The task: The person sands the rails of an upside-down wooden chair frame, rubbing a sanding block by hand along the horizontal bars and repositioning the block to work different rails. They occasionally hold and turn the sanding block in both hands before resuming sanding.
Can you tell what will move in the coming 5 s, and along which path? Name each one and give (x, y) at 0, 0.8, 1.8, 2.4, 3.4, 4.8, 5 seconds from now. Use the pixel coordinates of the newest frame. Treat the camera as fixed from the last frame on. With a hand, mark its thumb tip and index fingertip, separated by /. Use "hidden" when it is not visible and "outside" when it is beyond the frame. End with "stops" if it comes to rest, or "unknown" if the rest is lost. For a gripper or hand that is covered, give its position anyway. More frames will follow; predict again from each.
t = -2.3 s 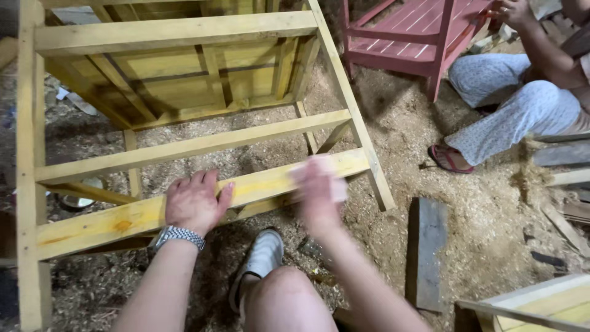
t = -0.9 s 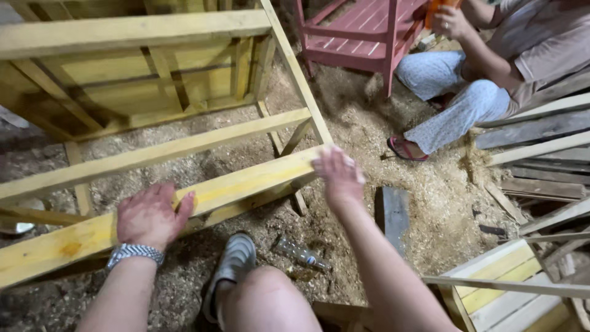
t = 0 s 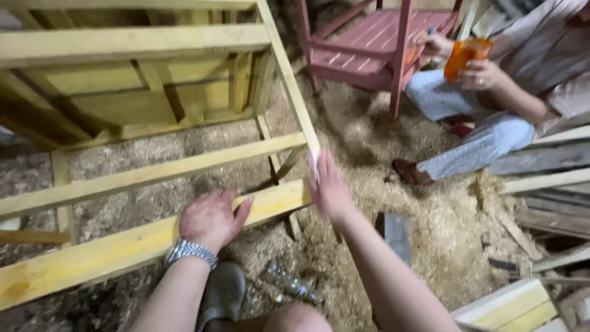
pink and white sandpaper piece: (315, 168) (319, 193) (316, 178) (266, 198) (58, 295) outside (104, 239)
left hand: (251, 201)/(229, 196) (250, 202)/(226, 202) (249, 202)/(226, 203) (149, 223)/(150, 205) outside (35, 285)/(40, 257) (125, 247)/(126, 226)
right hand: (308, 178)/(327, 153) (313, 198)/(331, 174) (298, 197)/(304, 169) (256, 216)/(254, 190) outside (152, 244)/(174, 211) (152, 243)/(173, 209)

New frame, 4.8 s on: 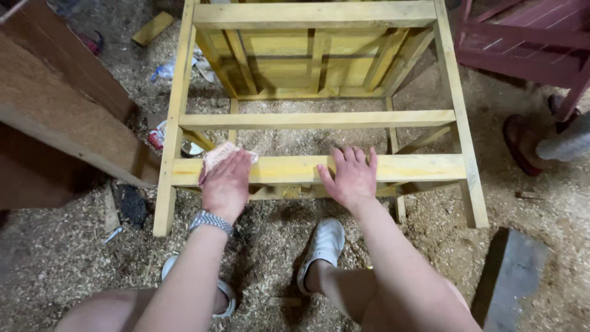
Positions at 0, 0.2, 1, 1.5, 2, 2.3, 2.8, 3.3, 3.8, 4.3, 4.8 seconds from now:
pink and white sandpaper piece: (225, 159) (283, 156) (230, 164) (271, 154) (320, 150) (314, 154) (252, 167) (272, 172) (221, 169) (179, 174) (181, 176)
left hand: (241, 172)/(245, 156) (294, 166)/(297, 151) (254, 174)/(253, 160) (289, 165)/(295, 154) (333, 163)/(335, 152) (335, 164)/(334, 151) (276, 180)/(275, 163) (278, 200)/(276, 162) (231, 185)/(230, 158) (207, 182)/(208, 154) (168, 178)/(175, 172)
right hand: (321, 167)/(336, 148) (321, 166)/(336, 147) (360, 141)/(366, 135) (380, 136)/(382, 127) (405, 151)/(406, 137) (403, 154)/(407, 137) (389, 151)/(394, 135) (319, 161)/(321, 144) (297, 158)/(300, 144) (294, 155)/(301, 144) (197, 170)/(180, 167)

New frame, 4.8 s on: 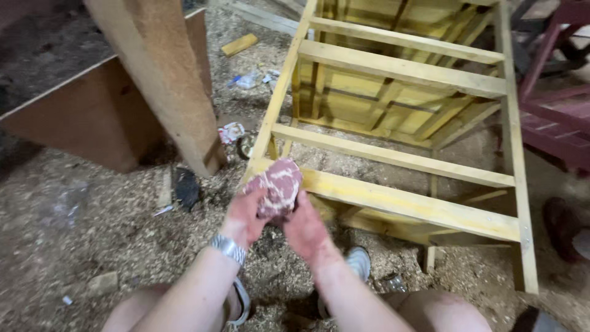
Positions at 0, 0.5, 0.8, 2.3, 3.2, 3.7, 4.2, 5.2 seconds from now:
pink and white sandpaper piece: (277, 187) (367, 177) (333, 188) (346, 196) hidden hidden hidden hidden
left hand: (262, 187)/(263, 181) (269, 177)/(267, 174) (246, 209)/(234, 176) (247, 221)/(238, 182) (201, 157)/(199, 154) (202, 181)/(204, 181) (196, 190)/(197, 188) (194, 193)/(198, 185)
right hand: (303, 187)/(282, 180) (368, 192)/(369, 165) (312, 185)/(319, 163) (332, 202)/(330, 177) (242, 184)/(239, 167) (231, 208)/(233, 196) (229, 212)/(224, 192) (231, 184)/(236, 159)

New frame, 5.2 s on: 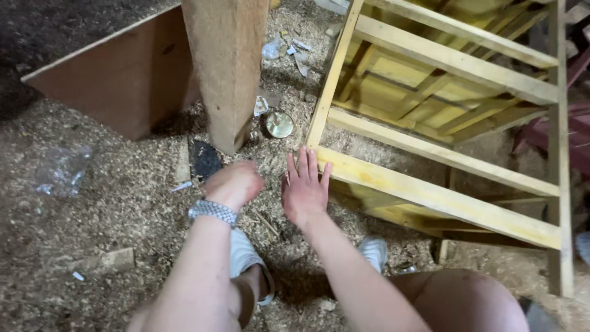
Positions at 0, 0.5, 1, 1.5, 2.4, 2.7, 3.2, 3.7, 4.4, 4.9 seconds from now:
pink and white sandpaper piece: hidden hidden hidden hidden (306, 150) (319, 145) (315, 141) (324, 111) (330, 91) (334, 86)
left hand: (254, 184)/(252, 174) (260, 184)/(261, 176) (261, 183)/(261, 172) (260, 182)/(260, 176) (308, 154)/(294, 141) (330, 153)/(303, 135) (323, 147)/(302, 133) (331, 109)/(315, 93) (336, 92)/(324, 98) (342, 93)/(325, 69)
right hand: (287, 176)/(293, 148) (292, 187)/(291, 145) (284, 189)/(290, 160) (284, 199)/(294, 172) (355, 156)/(360, 142) (347, 157)/(354, 145) (366, 138)/(375, 114) (368, 138)/(361, 123) (361, 137)/(359, 127) (361, 136)/(361, 126)

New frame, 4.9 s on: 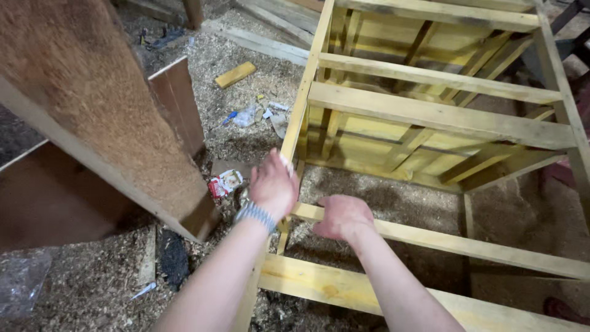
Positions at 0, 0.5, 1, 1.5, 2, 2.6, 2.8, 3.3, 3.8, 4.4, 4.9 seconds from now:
pink and white sandpaper piece: (286, 165) (289, 157) (291, 148) (294, 141) (295, 129) (292, 138) (293, 133) (298, 122) (283, 164) (281, 176) hidden
left hand: (295, 172)/(272, 146) (287, 166)/(277, 167) (288, 150)/(277, 144) (295, 158)/(291, 135) (296, 147)/(292, 123) (292, 150)/(292, 134) (296, 141)/(290, 118) (300, 136)/(298, 117) (279, 181)/(277, 170) (280, 194)/(283, 174) (293, 178)/(288, 147)

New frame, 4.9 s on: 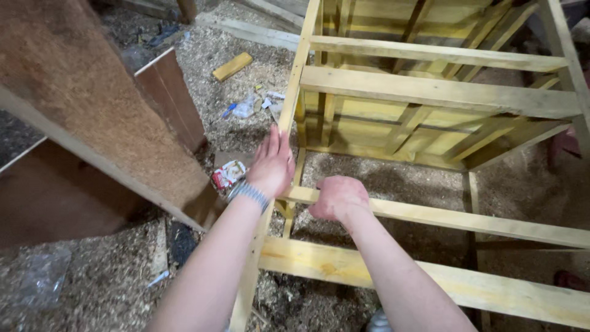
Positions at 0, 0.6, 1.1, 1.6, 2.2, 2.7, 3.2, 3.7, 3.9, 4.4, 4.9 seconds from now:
pink and white sandpaper piece: hidden hidden hidden (279, 153) (283, 143) (293, 123) (276, 169) (269, 187) (272, 177) (252, 274) (289, 278)
left hand: (290, 159)/(283, 130) (291, 144)/(280, 110) (289, 157)/(275, 115) (290, 159)/(273, 158) (290, 147)/(277, 145) (293, 129)/(275, 100) (281, 170)/(270, 147) (271, 189)/(267, 187) (272, 181)/(267, 175) (252, 278)/(245, 270) (257, 264)/(284, 248)
right hand: (315, 212)/(322, 196) (317, 211)/(323, 197) (318, 211)/(323, 195) (316, 211)/(322, 198) (316, 212)/(323, 203) (319, 211)/(325, 203) (316, 213)/(323, 204) (317, 211)/(322, 201) (317, 211)/(326, 205) (322, 213)/(323, 187) (333, 311)/(324, 276)

